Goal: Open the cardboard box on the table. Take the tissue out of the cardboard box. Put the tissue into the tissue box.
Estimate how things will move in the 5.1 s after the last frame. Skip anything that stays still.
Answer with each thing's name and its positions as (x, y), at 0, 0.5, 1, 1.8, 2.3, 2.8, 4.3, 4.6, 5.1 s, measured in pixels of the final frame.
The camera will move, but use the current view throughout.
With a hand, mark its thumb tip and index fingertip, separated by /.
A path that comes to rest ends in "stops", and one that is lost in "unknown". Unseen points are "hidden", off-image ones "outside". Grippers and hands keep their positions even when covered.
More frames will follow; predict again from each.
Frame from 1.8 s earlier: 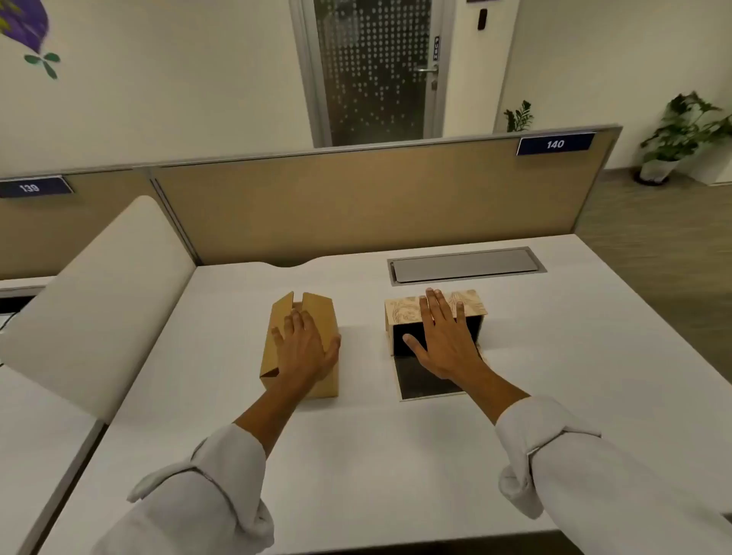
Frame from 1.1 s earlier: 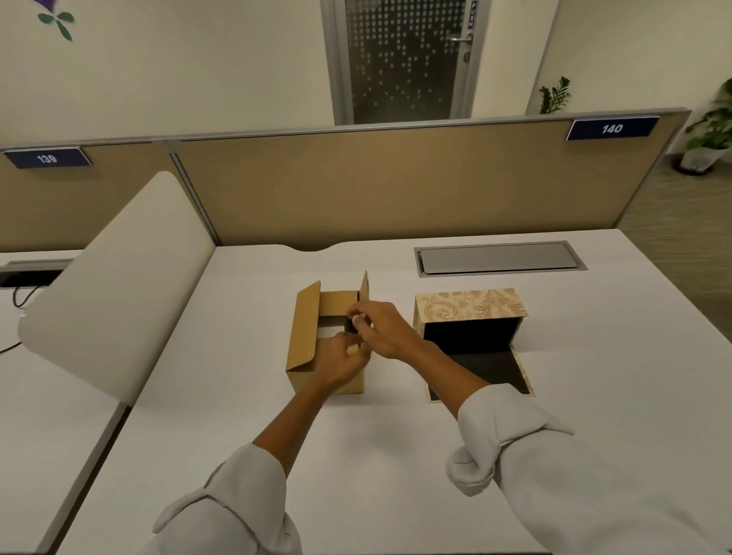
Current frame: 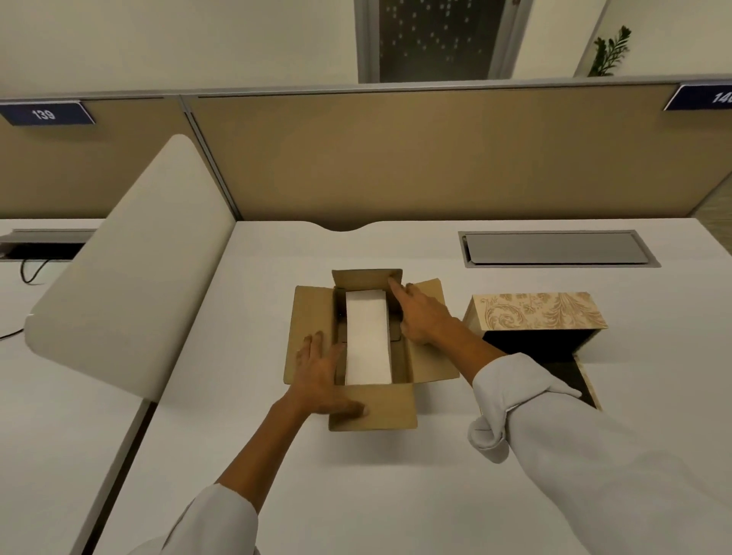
stack of white tissues: (367, 336) (367, 336) (368, 337) (364, 333) (374, 313) (398, 344) (585, 391) (572, 377) (553, 372)
left hand: (368, 403)/(340, 342) (355, 396)/(336, 385) (361, 397)/(335, 383) (367, 390)/(336, 389) (371, 381)/(334, 335) (388, 291)/(372, 296) (526, 362)/(518, 370) (522, 363)/(513, 367) (514, 358)/(504, 361)
right hand: (405, 322)/(393, 276) (397, 305)/(394, 279) (358, 332)/(389, 336) (348, 331)/(373, 330) (364, 297)/(376, 298) (379, 320)/(381, 321) (607, 379)/(593, 368) (587, 365)/(583, 359) (564, 355)/(565, 364)

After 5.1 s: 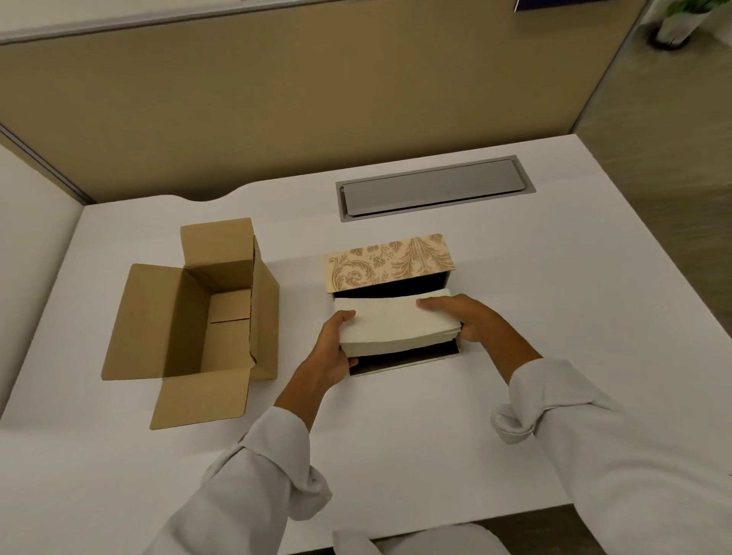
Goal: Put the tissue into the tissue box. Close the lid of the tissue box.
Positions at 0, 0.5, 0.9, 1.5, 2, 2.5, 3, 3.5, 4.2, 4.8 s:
stack of white tissues: (397, 324) (398, 327) (394, 326) (396, 326) (396, 326) (401, 324) (401, 325) (405, 339) (402, 332) (400, 325)
beige floral-patterned tissue box: (391, 285) (391, 285) (391, 285) (391, 285) (391, 285) (391, 285) (389, 290) (398, 311) (398, 316) (403, 331)
left hand: (359, 316)/(356, 320) (342, 314)/(349, 327) (335, 327)/(343, 338) (348, 334)/(344, 336) (350, 329)/(345, 337) (415, 354)/(407, 326) (392, 361)/(396, 324) (414, 367)/(412, 357) (399, 352)/(379, 302) (409, 402)/(387, 357)
right hand: (413, 303)/(427, 310) (415, 300)/(437, 305) (416, 300)/(443, 303) (420, 298)/(445, 303) (420, 300)/(445, 305) (394, 229)/(407, 215) (367, 270)/(379, 252) (366, 292)/(393, 292) (375, 288)/(390, 299) (375, 316)/(394, 336)

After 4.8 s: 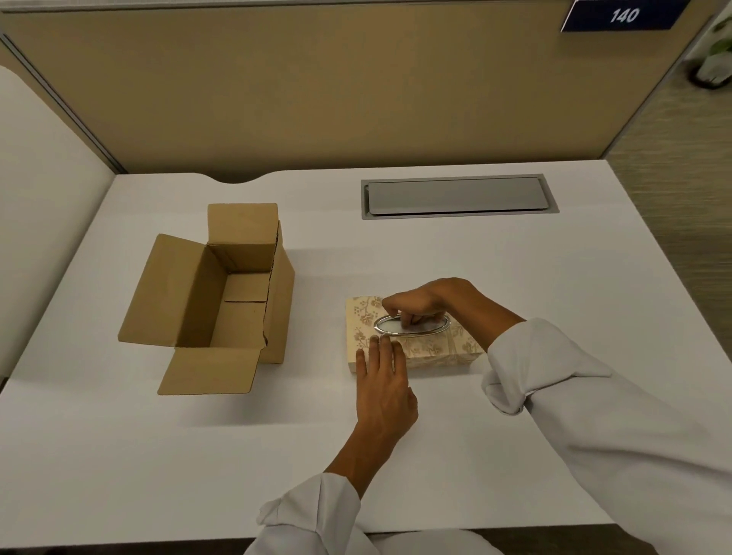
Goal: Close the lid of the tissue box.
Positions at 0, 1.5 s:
right hand: (389, 314)/(404, 336) (447, 361)/(465, 345)

